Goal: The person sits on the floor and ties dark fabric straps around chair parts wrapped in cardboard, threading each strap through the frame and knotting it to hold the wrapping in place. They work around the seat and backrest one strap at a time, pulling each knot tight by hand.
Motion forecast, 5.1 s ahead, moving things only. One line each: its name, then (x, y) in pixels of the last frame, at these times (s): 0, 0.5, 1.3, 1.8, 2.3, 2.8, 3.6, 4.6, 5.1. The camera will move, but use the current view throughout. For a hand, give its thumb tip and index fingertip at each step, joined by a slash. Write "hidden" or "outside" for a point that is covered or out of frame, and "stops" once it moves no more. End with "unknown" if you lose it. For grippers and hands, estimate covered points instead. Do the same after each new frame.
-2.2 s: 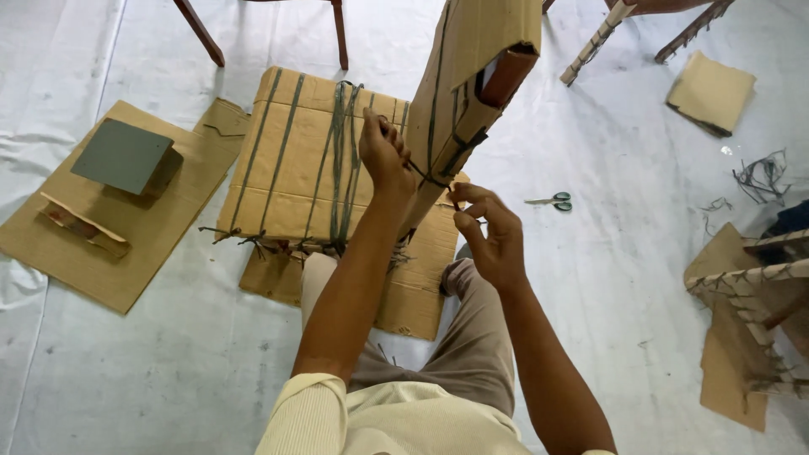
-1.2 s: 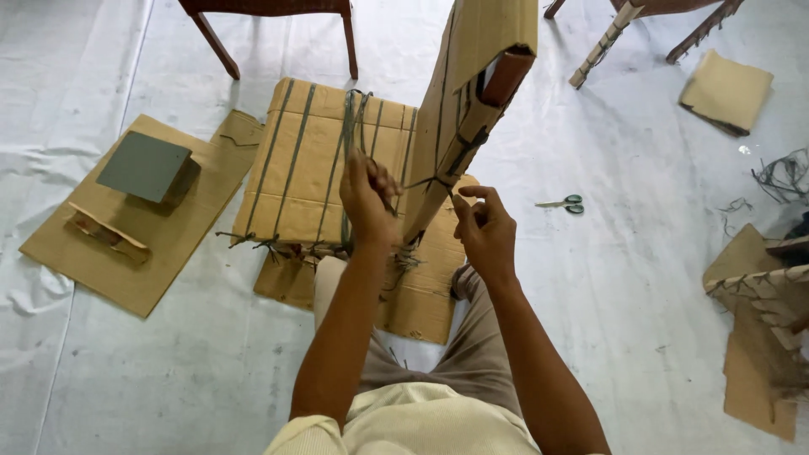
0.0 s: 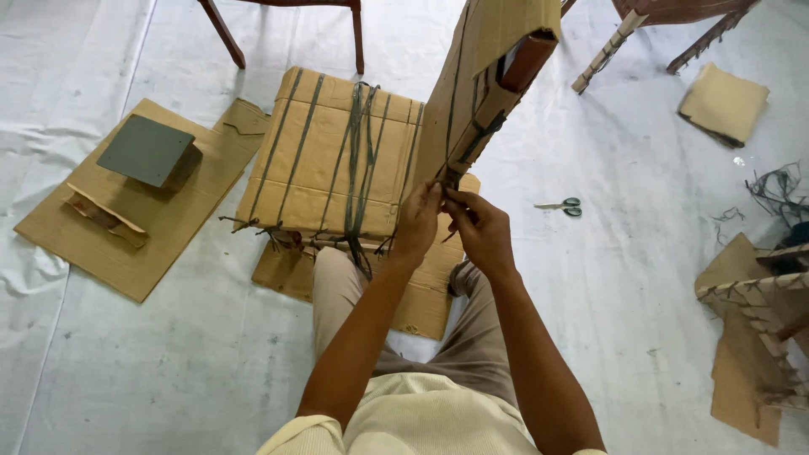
dark fabric strap: (446, 177) (444, 174) (446, 172) (445, 170) (446, 169) (449, 168) (443, 162) (440, 154) (440, 154)
left hand: (436, 185)/(448, 186) (439, 181)/(445, 185) (440, 180)/(442, 185) (441, 184)/(445, 187) (448, 194)/(448, 188) (439, 191)/(436, 192) (448, 203)/(429, 176) (372, 242)/(360, 231) (360, 232)/(355, 229)
right hand: (450, 205)/(447, 192) (453, 207)/(450, 199) (451, 180)/(463, 174) (446, 179)/(462, 170) (458, 175)/(465, 176) (473, 163)/(474, 166) (484, 172)/(478, 167) (432, 306)/(433, 304) (429, 312)/(431, 313)

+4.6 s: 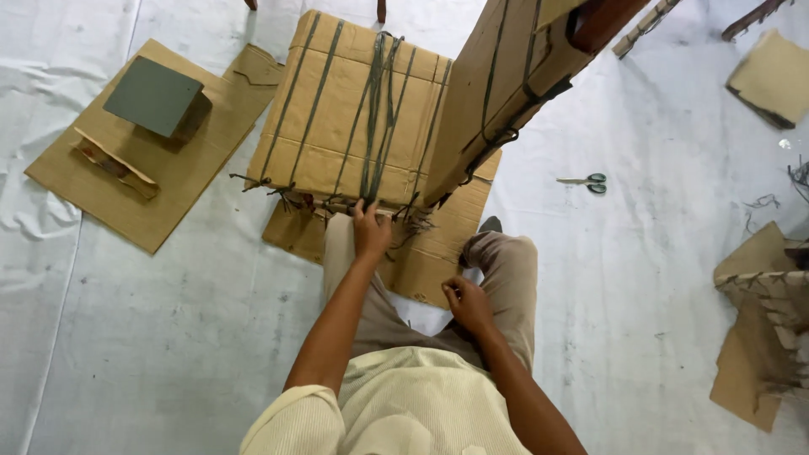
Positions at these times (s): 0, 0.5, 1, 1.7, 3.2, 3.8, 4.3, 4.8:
dark fabric strap: hidden (371, 158) (380, 154) (396, 167) (411, 182) (450, 257) (553, 232) (657, 59)
left hand: (388, 214)/(377, 200) (376, 200)/(370, 197) (373, 201)/(361, 197) (400, 229)/(403, 228) (409, 199)/(412, 192) (451, 260)/(453, 255) (422, 266)/(426, 262) (433, 138)/(447, 131)
right hand: (447, 286)/(448, 283) (444, 291)/(446, 292) (444, 290)/(446, 289) (442, 286)/(445, 286) (435, 252)/(442, 240) (468, 265)/(457, 262) (623, 247)/(603, 236) (733, 143)/(712, 116)

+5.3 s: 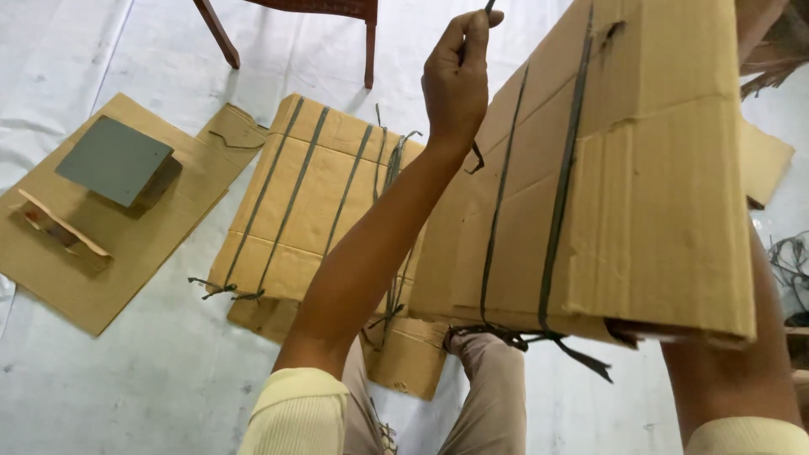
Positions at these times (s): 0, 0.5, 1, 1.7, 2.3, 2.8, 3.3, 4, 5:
dark fabric strap: (489, 8) (478, 119) (464, 176) (451, 305) (450, 324) (452, 321) (456, 311) (447, 300) (442, 301)
left hand: (482, 22)/(500, 19) (446, 156)/(455, 162) (437, 242)/(439, 241) (447, 340)/(451, 342) (444, 338)/(448, 337) (446, 340)/(449, 341) (440, 350)/(446, 336) (417, 298)/(434, 298) (426, 308)/(410, 320)
right hand: outside (581, 137)/(567, 158) (502, 272)/(493, 287) (461, 380)/(448, 364) (438, 428)/(433, 426) (469, 378)/(469, 365) (461, 341)/(462, 331) (449, 342)/(447, 334) (442, 328)/(445, 317)

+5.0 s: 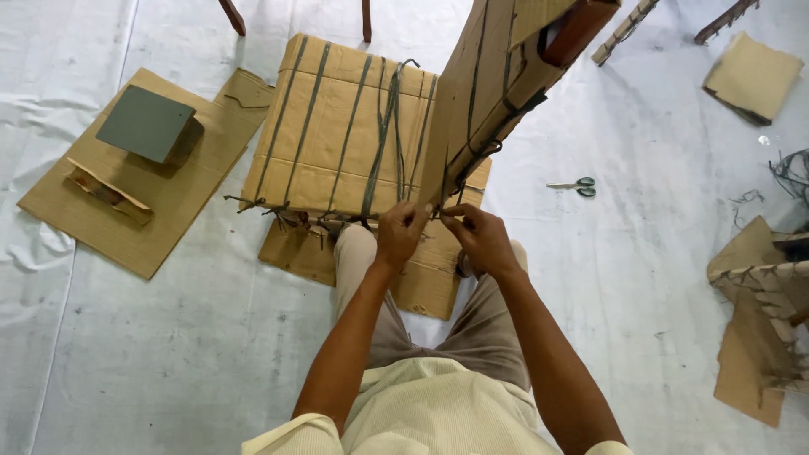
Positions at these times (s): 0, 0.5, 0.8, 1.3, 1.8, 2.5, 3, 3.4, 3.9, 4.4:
dark fabric strap: (444, 200) (449, 191) (450, 188) (449, 183) (450, 186) (453, 189) (450, 188) (452, 187) stops
left hand: (430, 207)/(418, 223) (394, 178)/(386, 193) (389, 169)/(402, 177) (405, 128)/(416, 153) (402, 126)/(413, 150) (452, 236)/(459, 243) (435, 205)/(444, 204) (440, 201)/(445, 204) (430, 190)/(440, 188) (440, 192)/(450, 189)
right hand: (446, 221)/(448, 215) (492, 190)/(493, 191) (493, 198)/(495, 199) (463, 194)/(466, 191) (465, 205)/(461, 197) (451, 200)/(451, 203) (452, 199)/(445, 202) (458, 196)/(458, 192) (453, 201)/(454, 199) (460, 199)/(462, 192)

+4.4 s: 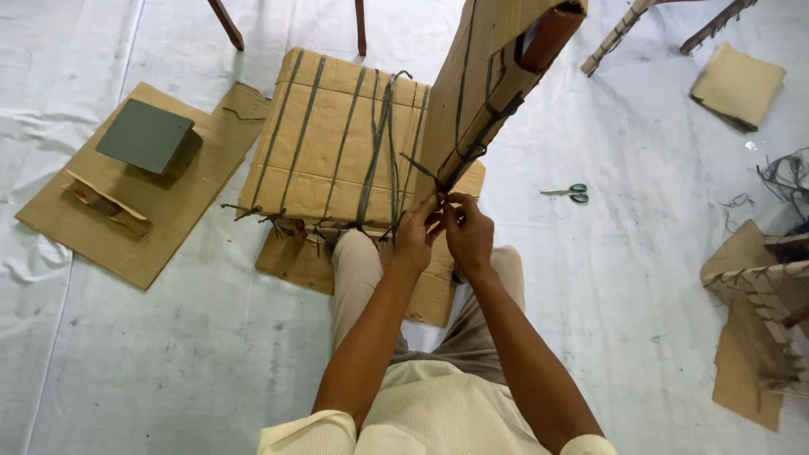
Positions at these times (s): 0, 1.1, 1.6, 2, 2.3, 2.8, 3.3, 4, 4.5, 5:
left hand: (430, 200)/(440, 197) (435, 205)/(429, 203) (433, 209)/(425, 207) (417, 251)/(412, 235) (420, 275)/(420, 264) (421, 275)/(421, 267) (421, 276)/(422, 269) (421, 274)/(421, 267) (417, 268)/(412, 254) (413, 250)/(404, 234)
right hand: (448, 205)/(451, 198) (461, 187)/(451, 195) (466, 187)/(457, 189) (501, 176)/(483, 167) (469, 176)/(464, 175) (459, 174)/(457, 172) (459, 174)/(465, 161) (470, 160)/(465, 167) (467, 191)/(462, 190) (457, 277)/(454, 275)

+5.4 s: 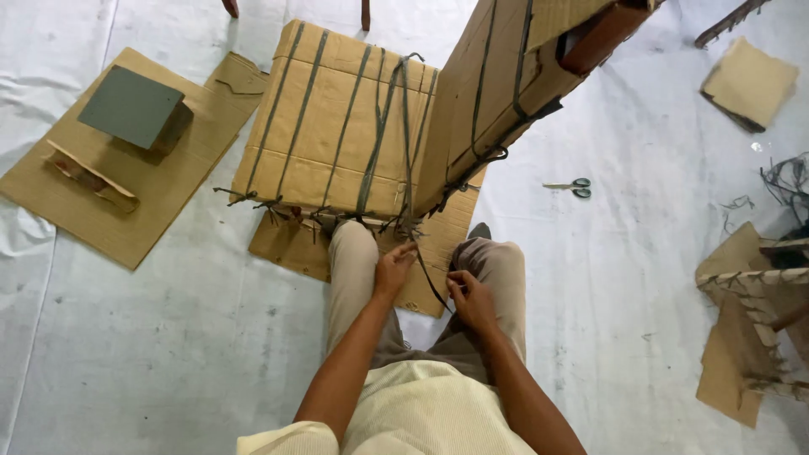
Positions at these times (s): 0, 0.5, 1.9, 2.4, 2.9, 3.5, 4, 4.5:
dark fabric strap: (410, 209) (431, 234) (528, 296) (492, 257) (445, 266) (550, 287) (579, 273) (535, 230)
left hand: (413, 253)/(414, 243) (437, 283)/(445, 269) (431, 316)/(425, 315) (440, 305)/(446, 310) (473, 351)/(478, 360) (460, 325)/(457, 325) (460, 347)/(459, 366) (436, 316)/(433, 316)
right hand: (450, 281)/(450, 276) (441, 286)/(442, 281) (660, 268)/(641, 266) (537, 266)/(529, 266) (453, 287)/(441, 275) (569, 261)/(551, 277) (599, 267)/(571, 271) (534, 269)/(526, 261)

